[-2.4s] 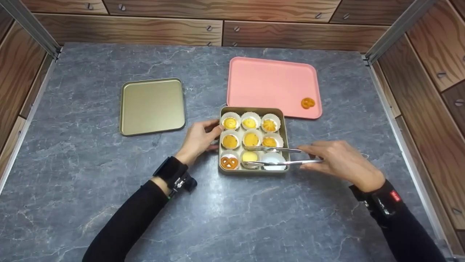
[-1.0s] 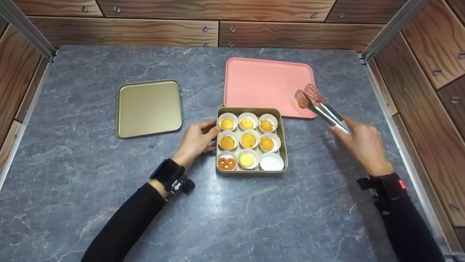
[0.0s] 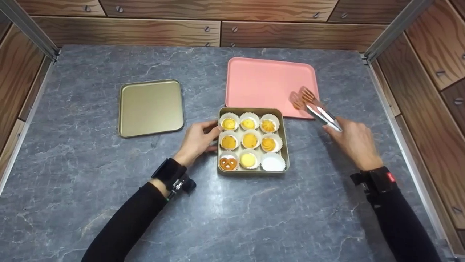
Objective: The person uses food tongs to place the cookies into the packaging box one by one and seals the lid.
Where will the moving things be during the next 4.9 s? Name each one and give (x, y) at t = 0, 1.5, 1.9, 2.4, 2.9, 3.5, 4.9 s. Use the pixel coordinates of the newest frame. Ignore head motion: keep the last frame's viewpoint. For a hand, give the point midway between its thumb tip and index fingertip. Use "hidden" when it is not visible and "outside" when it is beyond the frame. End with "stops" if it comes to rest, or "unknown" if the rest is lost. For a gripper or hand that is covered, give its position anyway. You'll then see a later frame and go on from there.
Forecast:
metal food tongs: (318, 113) (314, 114) (308, 112) (308, 113) (315, 116) (304, 138) (301, 153)
golden-brown cookie: (300, 103) (292, 98) (287, 97) (285, 98) (285, 100) (266, 128) (260, 157)
square gold cookie tin: (253, 140) (253, 140) (253, 140) (253, 140) (252, 141) (241, 141) (241, 140)
left hand: (228, 128) (228, 129) (228, 129) (228, 128) (227, 127) (216, 125) (217, 126)
right hand: (332, 132) (329, 134) (322, 131) (323, 129) (331, 133) (324, 150) (316, 158)

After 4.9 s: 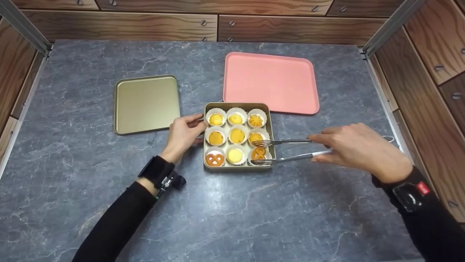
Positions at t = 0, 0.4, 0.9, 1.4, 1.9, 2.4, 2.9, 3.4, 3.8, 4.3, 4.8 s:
metal food tongs: (299, 149) (297, 150) (303, 126) (333, 114) (344, 114) (345, 115) (342, 116) (343, 122) (345, 129) stops
left hand: (214, 123) (214, 123) (214, 123) (214, 123) (214, 123) (214, 123) (214, 123) (208, 121) (167, 107) (129, 108) (130, 112)
right hand: (314, 154) (312, 154) (321, 138) (342, 129) (353, 129) (353, 131) (350, 135) (353, 133) (338, 122) (307, 133) (304, 138)

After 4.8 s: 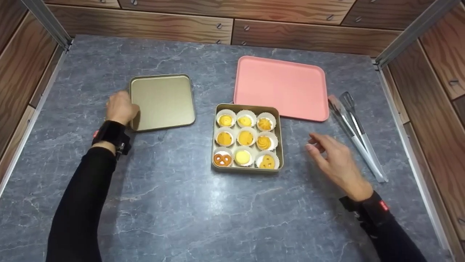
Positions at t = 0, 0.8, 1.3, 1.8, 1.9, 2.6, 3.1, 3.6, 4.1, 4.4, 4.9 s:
square gold tin lid: (162, 103) (175, 80) (220, 75) (246, 86) (252, 92) (255, 118) (253, 122) (249, 129) (248, 134) stops
left hand: (142, 108) (157, 94) (201, 90) (219, 98) (221, 100) (233, 115) (217, 116) (224, 123) (225, 128) stops
right hand: (313, 144) (309, 136) (292, 113) (294, 103) (296, 103) (287, 116) (289, 120) (285, 127) (285, 133) stops

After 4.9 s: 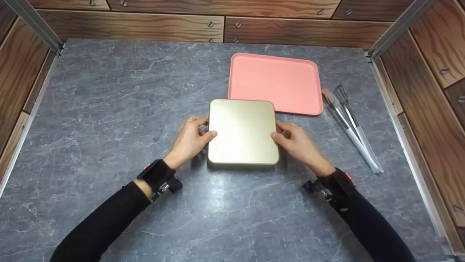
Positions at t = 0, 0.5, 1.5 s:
left hand: (220, 127) (235, 115) (236, 114)
right hand: (280, 131) (267, 117) (260, 114)

